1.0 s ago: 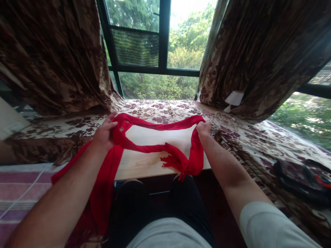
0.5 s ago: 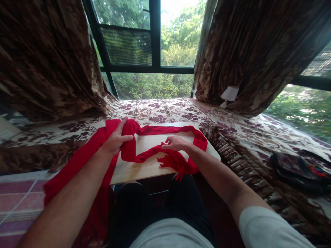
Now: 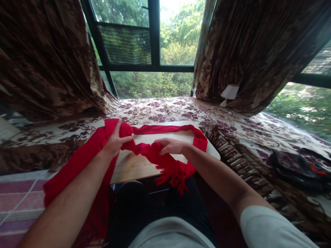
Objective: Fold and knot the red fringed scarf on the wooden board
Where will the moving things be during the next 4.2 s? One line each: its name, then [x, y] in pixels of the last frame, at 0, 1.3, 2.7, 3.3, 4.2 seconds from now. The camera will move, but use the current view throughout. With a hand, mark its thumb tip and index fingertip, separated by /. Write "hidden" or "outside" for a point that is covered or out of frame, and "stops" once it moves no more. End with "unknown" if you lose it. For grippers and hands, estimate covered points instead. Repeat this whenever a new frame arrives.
red fringed scarf: [150, 149] [154, 129] [154, 144] [155, 140] [157, 145]
left hand: [133, 137]/[123, 121] [137, 159]/[145, 152] [130, 148]/[134, 147] [117, 164]/[129, 157] [118, 161]/[125, 147]
right hand: [161, 155]/[157, 150] [175, 104]/[176, 106] [180, 125]/[180, 123] [189, 114]/[190, 113] [203, 128]/[196, 122]

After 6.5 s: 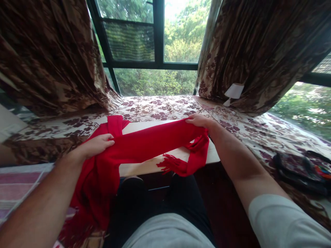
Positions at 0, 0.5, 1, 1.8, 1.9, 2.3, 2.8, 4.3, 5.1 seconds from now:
red fringed scarf: [154, 141] [161, 140] [170, 137] [173, 135] [172, 135] [170, 137] [166, 132] [165, 132] [166, 127]
left hand: [118, 142]/[115, 143] [150, 136]/[151, 133] [162, 143]/[160, 134] [162, 142]/[159, 134] [162, 133]/[159, 133] [164, 129]/[165, 133] [151, 131]/[157, 126] [157, 131]/[158, 128] [147, 127]/[148, 124]
right hand: [184, 123]/[187, 124] [173, 128]/[173, 128] [190, 126]/[187, 126] [181, 128]/[178, 122] [174, 124]/[175, 120] [164, 123]/[167, 121] [165, 119]/[166, 125] [193, 133]/[192, 128] [208, 112]/[209, 108]

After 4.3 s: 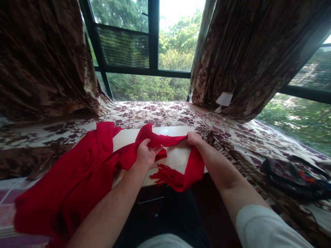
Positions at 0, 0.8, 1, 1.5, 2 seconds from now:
left hand: [150, 140]/[152, 137] [140, 136]/[141, 132] [140, 136]/[141, 132] [144, 142]/[147, 131] [147, 142]/[150, 131]
right hand: [188, 141]/[187, 136] [202, 120]/[203, 116] [199, 126]/[200, 127] [174, 140]/[173, 137] [173, 126]/[175, 127]

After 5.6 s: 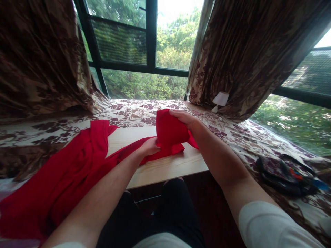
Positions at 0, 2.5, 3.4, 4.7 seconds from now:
red fringed scarf: [170, 131] [156, 146] [152, 135] [153, 134]
right hand: [167, 109]/[165, 113] [197, 117]/[191, 113] [185, 131]/[183, 128] [166, 132]/[168, 127]

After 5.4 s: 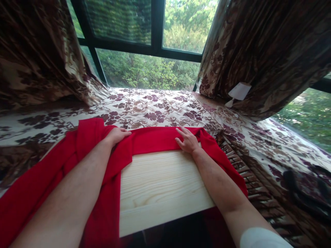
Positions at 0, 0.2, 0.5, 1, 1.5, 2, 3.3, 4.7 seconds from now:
left hand: [133, 134]/[129, 135] [133, 134]/[129, 134] [134, 134]/[130, 134] [132, 135]/[129, 135] [133, 135]/[129, 135] [132, 135]/[129, 135] [130, 142]/[129, 142] [119, 157]/[116, 158]
right hand: [176, 138]/[177, 129] [174, 141]/[175, 132] [175, 138]/[177, 134] [176, 138]/[178, 131] [176, 138]/[178, 130] [156, 194]/[149, 165] [152, 149]/[154, 137] unknown

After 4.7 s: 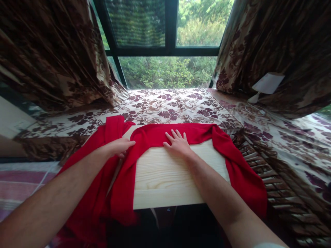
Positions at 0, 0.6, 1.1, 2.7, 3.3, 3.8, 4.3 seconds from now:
left hand: [136, 148]/[133, 148] [133, 156]/[131, 158] unknown

